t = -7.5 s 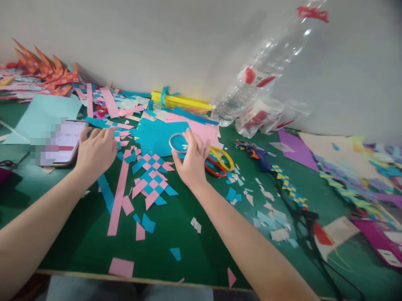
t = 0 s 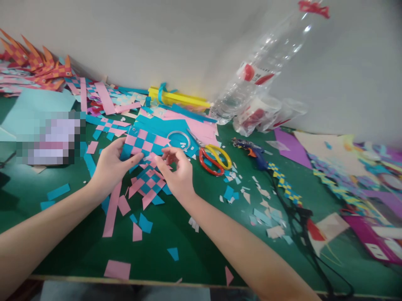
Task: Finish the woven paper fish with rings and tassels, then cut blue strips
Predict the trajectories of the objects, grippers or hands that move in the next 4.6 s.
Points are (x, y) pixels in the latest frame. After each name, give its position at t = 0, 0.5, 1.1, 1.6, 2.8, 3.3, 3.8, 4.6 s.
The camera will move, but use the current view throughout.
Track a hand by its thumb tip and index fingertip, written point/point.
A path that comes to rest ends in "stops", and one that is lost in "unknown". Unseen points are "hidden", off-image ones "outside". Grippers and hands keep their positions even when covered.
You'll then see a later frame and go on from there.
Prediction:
left hand: (145, 154)/(141, 144) (150, 161)/(144, 151) (148, 160)/(143, 155) (146, 157)/(140, 158) (147, 155)/(145, 154) (150, 163)/(147, 159) stops
right hand: (157, 158)/(161, 153) (152, 161)/(152, 163) (155, 158)/(153, 161) (155, 157)/(154, 161) (154, 164)/(151, 163) (153, 164)/(150, 164) (155, 163)/(154, 165) (156, 162)/(154, 164)

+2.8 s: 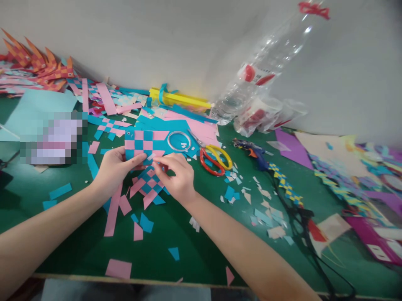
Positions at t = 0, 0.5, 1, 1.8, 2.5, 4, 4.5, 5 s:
left hand: (148, 155)/(146, 154) (151, 162)/(149, 159) (151, 164)/(148, 161) (150, 163)/(147, 161) (152, 165)/(148, 163) (151, 165)/(147, 167) (149, 165)/(143, 171) (149, 164)/(144, 167)

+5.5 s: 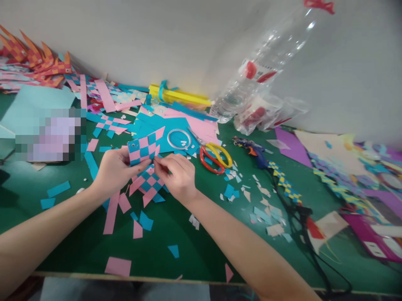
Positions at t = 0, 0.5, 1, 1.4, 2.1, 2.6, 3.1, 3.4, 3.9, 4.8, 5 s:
left hand: (148, 163)/(147, 163) (148, 164)/(143, 168) (149, 161)/(144, 163) (150, 161)/(146, 161) (148, 160)/(145, 161) (148, 159)/(145, 159) (149, 160)/(145, 160) (150, 161)/(147, 161) (148, 157)/(146, 157) (149, 158)/(145, 144) (148, 156)/(146, 153)
right hand: (157, 160)/(157, 168) (158, 160)/(155, 162) (155, 162)/(152, 160) (155, 161)/(152, 160) (157, 162)/(152, 157) (158, 161)/(152, 157) (155, 162)/(152, 160) (155, 162)/(153, 163) (164, 158)/(163, 158) (157, 158)/(156, 161) (161, 156)/(161, 160)

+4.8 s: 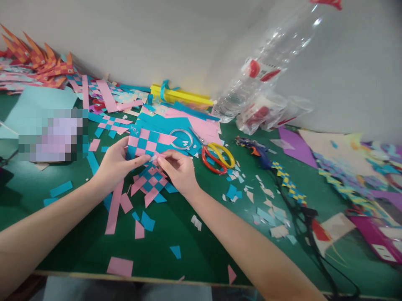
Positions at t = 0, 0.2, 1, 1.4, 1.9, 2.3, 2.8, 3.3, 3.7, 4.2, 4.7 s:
pink and blue woven paper fish: (146, 144) (148, 146) (150, 161) (146, 162) stops
left hand: (150, 158)/(147, 144) (149, 156)/(148, 153) (152, 158)/(150, 150) (154, 159)/(154, 162) (154, 161)/(155, 163) (153, 165)/(154, 165) (152, 163)/(151, 169) (153, 164)/(152, 169) (154, 165)/(155, 169) stops
right hand: (159, 158)/(158, 161) (163, 156)/(163, 159) (162, 155)/(162, 154) (160, 159)/(162, 152) (158, 159)/(156, 160) (158, 160)/(156, 160) (158, 160)/(157, 159) (161, 159)/(157, 159) (159, 160)/(159, 163) stops

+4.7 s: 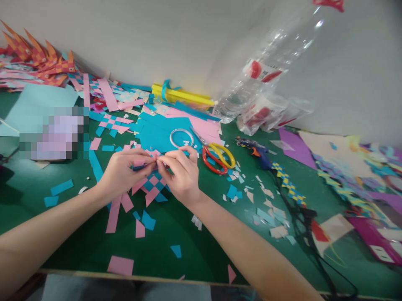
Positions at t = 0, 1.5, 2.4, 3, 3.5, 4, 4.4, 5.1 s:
left hand: (155, 164)/(157, 169) (154, 163)/(157, 169) (154, 163)/(158, 168) (151, 156)/(152, 157) (151, 152)/(150, 154) (149, 151)/(149, 152) (147, 149)/(148, 147) (154, 161)/(157, 157)
right hand: (160, 161)/(158, 163) (162, 159)/(157, 160) (159, 161)/(158, 164) (158, 157)/(160, 160) (154, 162)/(156, 162) (158, 157)/(161, 153) (162, 158)/(161, 156) (160, 157)/(159, 159)

